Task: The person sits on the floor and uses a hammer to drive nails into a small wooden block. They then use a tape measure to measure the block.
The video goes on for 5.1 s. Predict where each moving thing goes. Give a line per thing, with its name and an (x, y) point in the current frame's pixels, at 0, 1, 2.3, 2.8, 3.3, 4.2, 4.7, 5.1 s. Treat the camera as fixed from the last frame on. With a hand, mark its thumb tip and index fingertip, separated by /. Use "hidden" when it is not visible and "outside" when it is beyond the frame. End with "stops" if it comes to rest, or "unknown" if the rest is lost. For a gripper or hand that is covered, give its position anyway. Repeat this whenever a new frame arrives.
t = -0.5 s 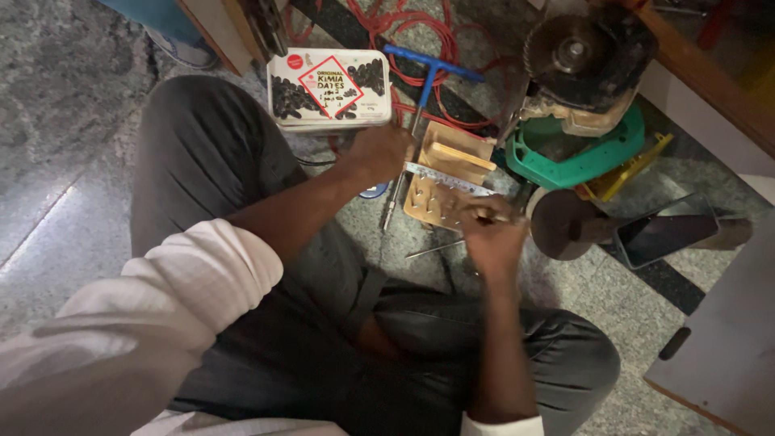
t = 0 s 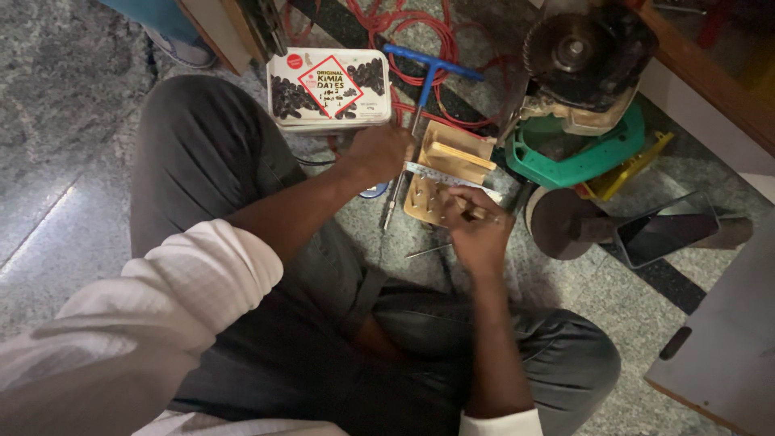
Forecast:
blue and white tape measure: (377, 185) (375, 187) (373, 180) (396, 298) (408, 302) stops
slim metallic pen: (476, 212) (474, 212) (558, 223) (615, 253) (596, 247) (514, 238) (497, 237) (509, 238)
left hand: (402, 152)/(403, 151) (403, 153)/(405, 152) (400, 155)/(399, 152) (424, 267)/(429, 278) (406, 262)/(412, 263) stops
right hand: (449, 200)/(449, 192) (449, 198)/(449, 186) (562, 209)/(553, 211) (628, 242)/(612, 238) (608, 242)/(594, 234) (502, 231)/(498, 218) (482, 228)/(478, 214) (490, 222)/(489, 210)

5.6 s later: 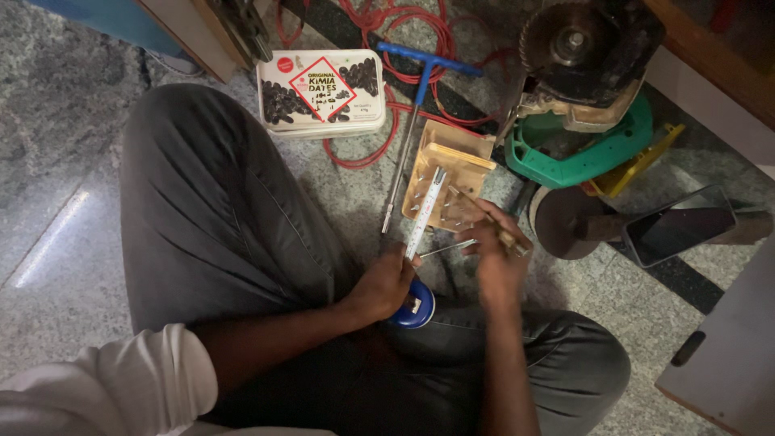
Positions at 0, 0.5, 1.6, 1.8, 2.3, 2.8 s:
blue and white tape measure: (413, 303) (413, 302) (412, 301) (413, 302) (410, 329) (403, 345)
slim metallic pen: (492, 222) (510, 223) (499, 226) (507, 236) (567, 247) (589, 257)
left hand: (412, 264)/(412, 261) (410, 263)/(411, 259) (411, 263)/(411, 259) (410, 265)/(411, 262) (427, 286)/(426, 286) (434, 314)/(426, 313)
right hand: (481, 219)/(479, 201) (496, 221)/(500, 202) (484, 217)/(482, 203) (493, 221)/(489, 208) (566, 233)/(560, 227) (596, 244)/(589, 237)

